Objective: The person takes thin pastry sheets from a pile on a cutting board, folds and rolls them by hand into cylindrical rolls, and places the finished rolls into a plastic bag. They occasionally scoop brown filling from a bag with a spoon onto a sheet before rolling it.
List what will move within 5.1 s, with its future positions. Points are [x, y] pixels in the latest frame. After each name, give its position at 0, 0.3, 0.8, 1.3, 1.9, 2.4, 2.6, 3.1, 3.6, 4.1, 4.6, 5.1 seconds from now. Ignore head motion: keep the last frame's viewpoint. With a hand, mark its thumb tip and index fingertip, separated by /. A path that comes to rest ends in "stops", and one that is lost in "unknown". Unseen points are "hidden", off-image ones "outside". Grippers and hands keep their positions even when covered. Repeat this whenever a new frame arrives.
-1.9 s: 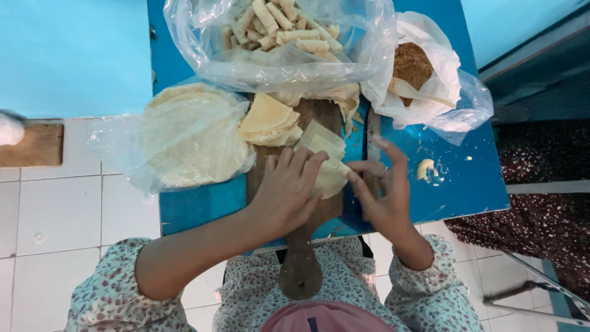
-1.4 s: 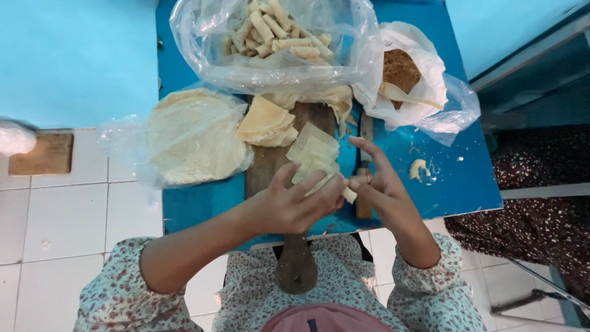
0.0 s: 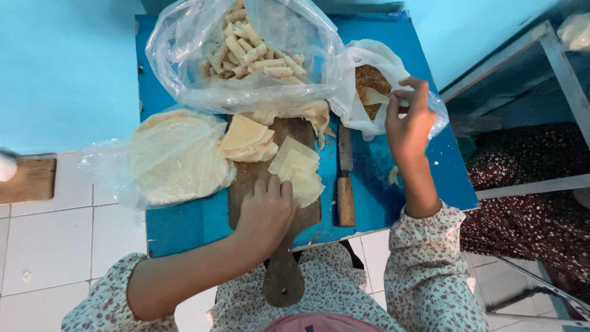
cream plastic spoon: [383, 99] [387, 97] [355, 144] [320, 188] [328, 174] [375, 99] stops
left hand: [295, 209]/[282, 195] [290, 207]/[281, 197] [287, 205]/[276, 187] [290, 209]/[279, 189] [289, 210]/[277, 195] [275, 211]/[277, 197] [274, 215]/[276, 199] [279, 208]/[278, 196] [290, 203]/[287, 193] [305, 215]/[303, 200] [305, 214]/[306, 196] [293, 217]/[302, 200]
right hand: [393, 95]/[404, 82] [406, 94]/[421, 81] [377, 137]/[393, 118] [348, 196]/[351, 195] [362, 190]/[371, 190] [336, 177]/[342, 163] [318, 189]/[324, 172] [317, 190]/[331, 167] [312, 197]/[330, 180] [308, 207]/[318, 193] [316, 211]/[319, 192] [314, 211]/[316, 191]

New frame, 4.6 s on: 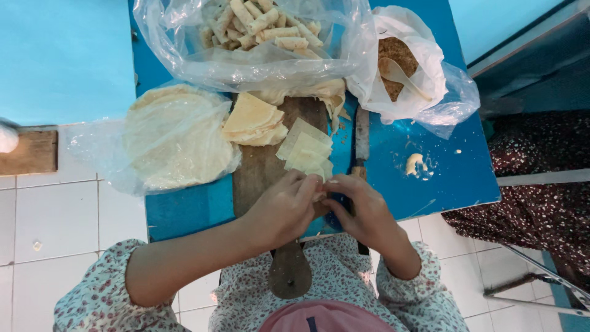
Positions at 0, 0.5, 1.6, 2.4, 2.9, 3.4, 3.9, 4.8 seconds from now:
thin pastry sheet roll: [321, 186] [320, 185] [317, 181] [315, 172] [315, 169] [311, 164] [313, 153] hidden
left hand: [317, 208]/[319, 189] [303, 210]/[314, 192] [300, 195]/[309, 185] [303, 183]/[306, 178] [306, 181]/[306, 173] [306, 178]/[308, 142] [303, 178]/[304, 137] [293, 65]/[301, 30]
right hand: [327, 204]/[333, 184] [326, 203]/[329, 182] [325, 190]/[327, 174] [324, 180]/[326, 165] [323, 180]/[326, 164] [328, 183]/[322, 161] [327, 161]/[323, 143] [415, 91]/[428, 67]

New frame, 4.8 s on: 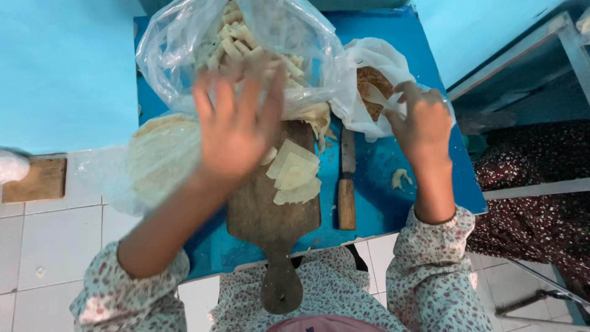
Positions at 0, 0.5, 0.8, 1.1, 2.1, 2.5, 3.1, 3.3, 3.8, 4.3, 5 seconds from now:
cream plastic spoon: [383, 101] [391, 92] [390, 97] [394, 95] [310, 179] [309, 186] [382, 112] stops
left hand: [270, 96]/[273, 69] [292, 199]/[276, 193] [292, 202]/[275, 195] [289, 205]/[277, 198] [282, 195]/[275, 187] [280, 193]/[277, 182] [294, 195]/[295, 189] [295, 197]/[295, 190] [288, 202]/[291, 192] [284, 201]/[287, 194] [280, 204]/[288, 190]
right hand: [388, 113]/[396, 91] [399, 95]/[400, 80] [400, 91]/[407, 76] [418, 87]/[429, 73] [331, 174]/[331, 165] [335, 199]/[332, 189] [372, 127]/[387, 111] [310, 186]/[316, 165] [304, 191]/[308, 174] [298, 202]/[303, 186] [303, 199]/[302, 183]

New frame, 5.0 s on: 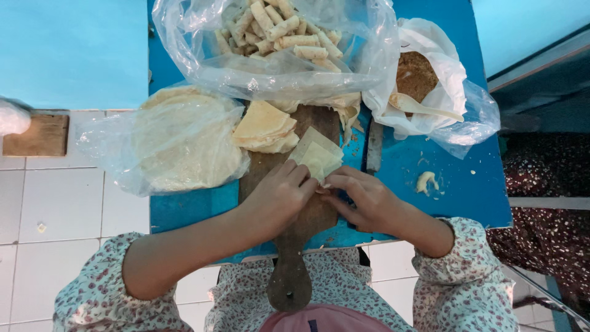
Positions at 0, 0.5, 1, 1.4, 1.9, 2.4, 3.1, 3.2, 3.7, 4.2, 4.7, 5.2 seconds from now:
cream plastic spoon: [421, 108] [421, 108] [421, 108] [421, 108] [421, 108] [421, 108] [421, 108] [421, 108] [421, 108] [421, 108] [443, 99] [430, 98]
thin pastry sheet roll: [321, 186] [316, 182] [317, 181] [316, 181] [319, 176] [317, 174] [318, 159] [323, 166] [327, 164] hidden hidden hidden
left hand: [300, 201]/[311, 187] [301, 188]/[309, 180] [305, 188]/[308, 179] [300, 189]/[306, 182] [305, 183]/[307, 173] [304, 183]/[304, 177] [301, 167]/[313, 143] [306, 176]/[323, 156] [314, 178]/[331, 166] [322, 137]/[342, 111] [314, 191]/[301, 174] [306, 191]/[293, 181]
right hand: [326, 199]/[329, 183] [325, 188]/[328, 176] [324, 194]/[327, 186] [326, 187]/[333, 170] [324, 187]/[323, 175] [326, 190]/[324, 187] [326, 166]/[340, 137] [333, 167]/[349, 124] [367, 158]/[376, 121] [433, 118]/[455, 95] [454, 98]/[484, 81] [444, 93]/[472, 79]

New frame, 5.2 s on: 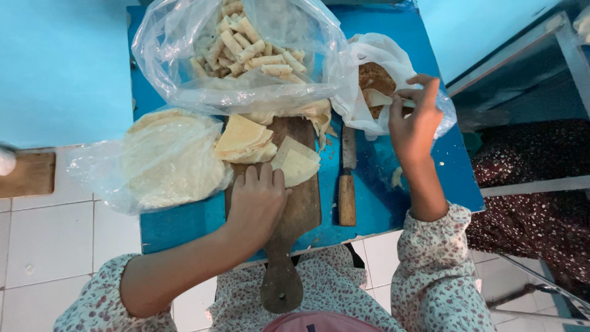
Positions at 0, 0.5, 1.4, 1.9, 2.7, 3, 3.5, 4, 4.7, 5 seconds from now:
cream plastic spoon: [388, 100] [399, 94] [312, 165] [319, 158] [381, 111] stops
left hand: [286, 194]/[273, 185] [281, 191]/[274, 179] [275, 181]/[274, 174] [280, 177]/[278, 171] [295, 175]/[292, 167] [293, 177]/[289, 171] [295, 178]/[291, 170] [294, 178]/[291, 168] [287, 186]/[290, 170] [286, 184]/[288, 172]
right hand: [397, 94]/[416, 80] [418, 92]/[443, 80] [335, 159]/[348, 147] [341, 155]/[359, 141] [312, 169]/[320, 146] [313, 165]/[323, 143] [309, 172]/[315, 156] [303, 182]/[307, 163] [306, 179]/[307, 156] [306, 177]/[306, 163]

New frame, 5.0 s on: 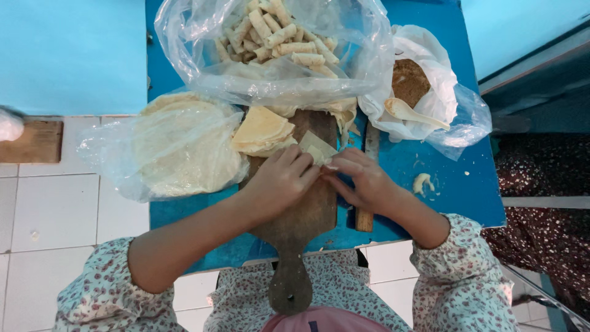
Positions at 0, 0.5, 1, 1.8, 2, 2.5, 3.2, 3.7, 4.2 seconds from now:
cream plastic spoon: [413, 114] [413, 114] [413, 114] [413, 114] [413, 114] [413, 114] [413, 114] [413, 114] [446, 97]
thin pastry sheet roll: [320, 166] [319, 165] [320, 161] [319, 158] [321, 155] [322, 154] [329, 153] hidden hidden
left hand: [306, 185]/[310, 172] [307, 173]/[315, 162] [311, 175]/[311, 167] [306, 167]/[314, 151] [309, 170]/[313, 156] [305, 166]/[314, 146] [308, 169]/[326, 149] [325, 104]/[340, 89] [326, 175]/[333, 155]
right hand: [328, 179]/[331, 165] [328, 167]/[332, 132] [329, 174]/[328, 155] [331, 159]/[332, 132] [329, 158]/[328, 139] [328, 168]/[324, 156] [336, 156]/[357, 106] [434, 113]/[464, 85] [459, 101]/[485, 89]

